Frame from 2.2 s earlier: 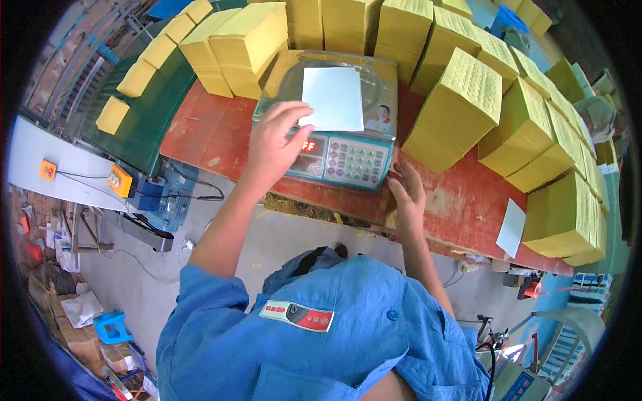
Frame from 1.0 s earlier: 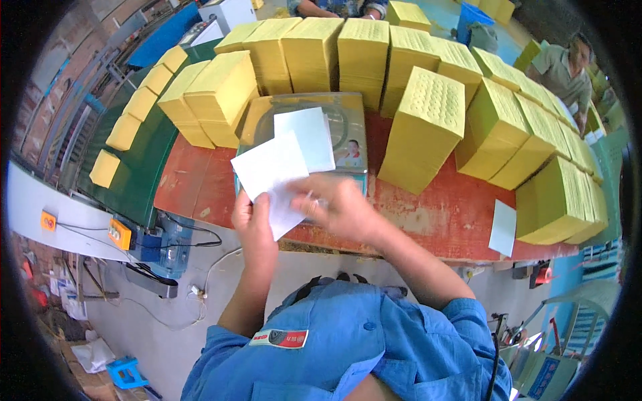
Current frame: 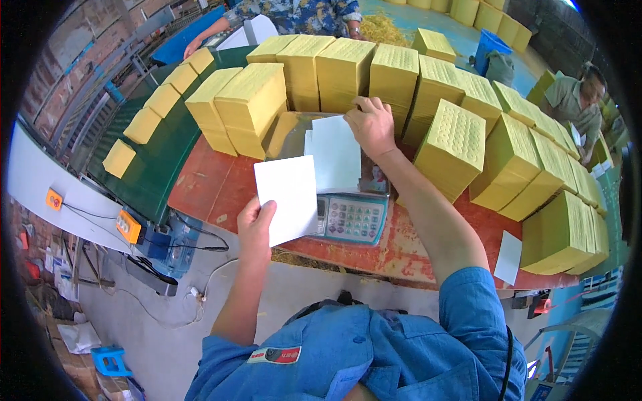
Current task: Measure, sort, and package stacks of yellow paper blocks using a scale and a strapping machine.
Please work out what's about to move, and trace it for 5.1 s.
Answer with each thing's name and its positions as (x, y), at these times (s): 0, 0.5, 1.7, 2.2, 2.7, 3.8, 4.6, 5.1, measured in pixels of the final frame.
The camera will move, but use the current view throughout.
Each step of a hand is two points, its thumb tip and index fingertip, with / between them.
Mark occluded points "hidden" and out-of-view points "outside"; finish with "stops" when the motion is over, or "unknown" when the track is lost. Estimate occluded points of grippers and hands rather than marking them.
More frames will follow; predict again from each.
white paper sheet: (287, 198) (282, 201) (417, 117) (435, 131) (460, 143) (458, 261) hidden hidden
white paper sheet: (336, 154) (320, 161) (491, 271) (475, 245) (472, 219) (467, 264) (467, 337) outside
yellow paper stack: (448, 153) (448, 153) (448, 153) (448, 153) (441, 170) (451, 265) (426, 280) outside
left hand: (274, 203)/(279, 194) (262, 211)/(264, 191) (426, 110)/(415, 81) (434, 118)/(430, 86) (473, 154)/(486, 137) (471, 254)/(489, 221) (437, 260)/(440, 235) (487, 390)/(485, 392)
right hand: (348, 117)/(354, 117) (343, 145)/(350, 149) (490, 278)/(489, 268) (472, 255)/(468, 249) (466, 231)/(461, 224) (457, 274)/(450, 263) (455, 342)/(452, 328) outside

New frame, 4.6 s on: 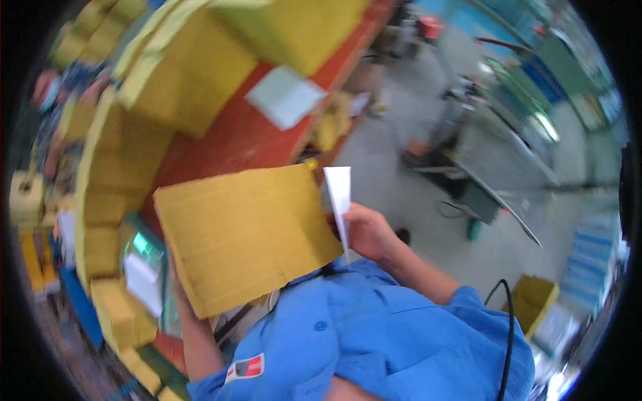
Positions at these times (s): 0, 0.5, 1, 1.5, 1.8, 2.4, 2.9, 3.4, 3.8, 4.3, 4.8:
white paper sheet: (339, 206) (529, 215) (529, 209) (521, 209) (524, 204) hidden hidden hidden hidden hidden hidden
yellow paper stack: (246, 236) (493, 193) (496, 188) (490, 189) (493, 185) (499, 188) (506, 184) (510, 174) (512, 171) (513, 170) (508, 170)
left hand: (188, 260)/(190, 224) (476, 155)/(481, 152) (478, 145)/(484, 145) (481, 145)/(478, 156) (481, 144)/(479, 154) (496, 164)/(481, 164) (494, 192)/(494, 177) (497, 184)/(497, 174) (489, 179)/(488, 173) (494, 180)/(492, 170) (489, 181)/(488, 173)
right hand: (347, 214)/(329, 209) (522, 215)/(518, 209) (527, 219)/(522, 206) (518, 219)/(523, 202) (522, 218)/(526, 202) (538, 204)/(528, 197) (538, 202)/(540, 195) (543, 192)/(546, 187) (552, 203)/(549, 185) (547, 212)/(549, 184) (540, 208)/(544, 182)

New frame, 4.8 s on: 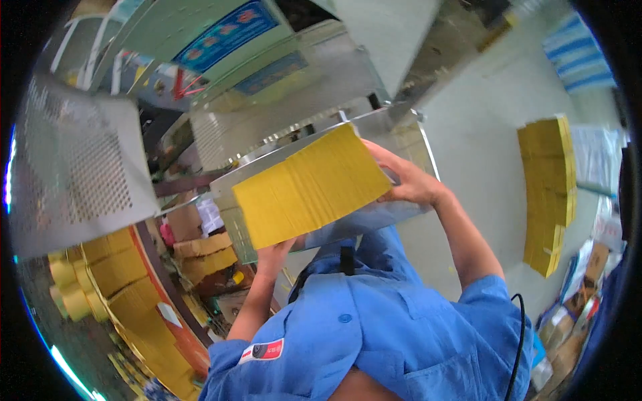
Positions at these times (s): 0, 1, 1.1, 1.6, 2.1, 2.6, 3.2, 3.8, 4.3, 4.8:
white paper sheet: hidden (382, 168) (381, 168) (379, 152) hidden hidden hidden hidden hidden hidden
yellow paper stack: (312, 185) (326, 198) (325, 200) (325, 197) (323, 198) (326, 197) (325, 201) (317, 121) stops
left hand: (294, 233)/(288, 224) (280, 216)/(283, 209) (280, 216)/(283, 210) (279, 215)/(281, 208) (277, 217)/(279, 209) (255, 212)/(276, 209) (270, 223)/(289, 205) (261, 132)/(277, 118) (268, 136)/(269, 118) (269, 142)/(278, 129)
right hand: (381, 201)/(360, 152) (387, 169)/(378, 163) (386, 169)/(378, 166) (392, 167)/(388, 166) (389, 170)/(388, 167) (387, 164)/(383, 168) (380, 166)/(367, 151) (377, 95)/(365, 92) (379, 95)/(365, 96) (372, 98)/(357, 97)

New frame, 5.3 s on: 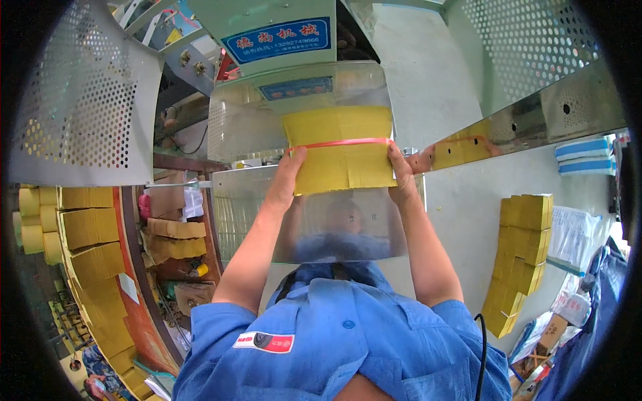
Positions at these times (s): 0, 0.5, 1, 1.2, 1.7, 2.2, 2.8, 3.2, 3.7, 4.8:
white paper sheet: hidden (383, 150) (377, 202) (377, 217) (386, 217) (386, 214) (368, 235) (358, 245) hidden (505, 353)
yellow paper stack: (339, 150) (329, 163) (322, 200) (321, 204) (328, 206) (328, 205) (322, 201) (308, 228) (404, 278) (523, 330)
left hand: (301, 151)/(309, 143) (289, 167)/(289, 165) (267, 205)/(281, 202) (268, 205)/(274, 201) (272, 198)/(291, 195) (273, 196)/(285, 185) (262, 183)/(281, 180) (252, 199)/(267, 198) (385, 243)/(391, 238) (540, 319)/(534, 314)
right hand: (392, 145)/(386, 137) (378, 153)/(368, 140) (383, 191)/(369, 181) (375, 206)/(377, 198) (386, 227)/(386, 211) (389, 232)/(391, 235) (380, 206)/(378, 190) (364, 240)/(361, 237) (433, 288)/(430, 280) (514, 346)/(514, 340)

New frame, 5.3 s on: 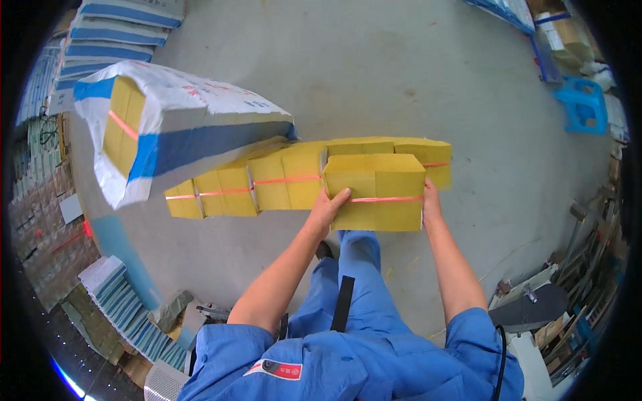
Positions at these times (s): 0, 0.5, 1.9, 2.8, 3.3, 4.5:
yellow paper stack: (374, 194) (366, 178) hidden hidden hidden hidden
left hand: (348, 191)/(345, 183) (351, 190)/(326, 177) outside/(288, 399) outside outside outside
right hand: (415, 180)/(411, 172) (401, 166)/(398, 160) (270, 398)/(272, 398) outside outside outside

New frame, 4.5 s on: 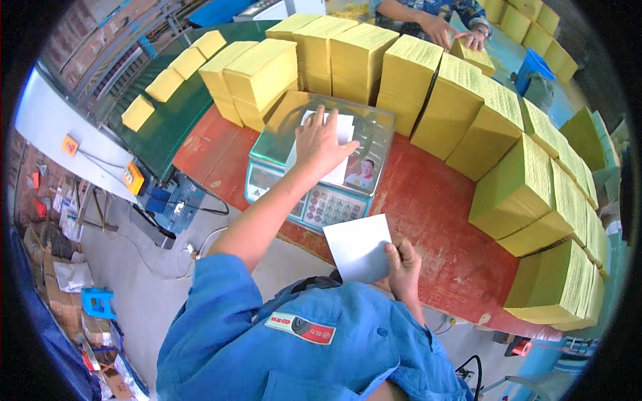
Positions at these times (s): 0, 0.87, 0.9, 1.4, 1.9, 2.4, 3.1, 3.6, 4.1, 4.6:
white paper sheet: (359, 248) (354, 249) (354, 250) (405, 257) (455, 280) (448, 284) (472, 254) (467, 252) (427, 320) (422, 330)
white paper sheet: (329, 146) (334, 140) (332, 139) (482, 152) (523, 159) (513, 155) (512, 166) (511, 168) (480, 272) (458, 250)
yellow paper stack: (446, 106) (446, 106) (446, 106) (446, 106) (446, 106) (446, 106) (490, 187) (488, 190) (462, 277) (439, 272)
left hand: (351, 142)/(331, 111) (330, 134)/(324, 130) (328, 134)/(324, 133) (477, 134)/(480, 131) (517, 143)/(510, 151) (508, 140)/(501, 144) (532, 159)/(529, 150) (529, 164)/(526, 157) (504, 265)/(517, 255) (487, 259)/(491, 226)
right hand: (386, 244)/(389, 255) (379, 248)/(378, 254) (379, 249)/(378, 254) (423, 266)/(423, 265) (466, 287)/(464, 287) (458, 289)/(459, 288) (486, 256)/(485, 254) (483, 251)/(484, 248) (438, 322)/(435, 323) (429, 336)/(426, 334)

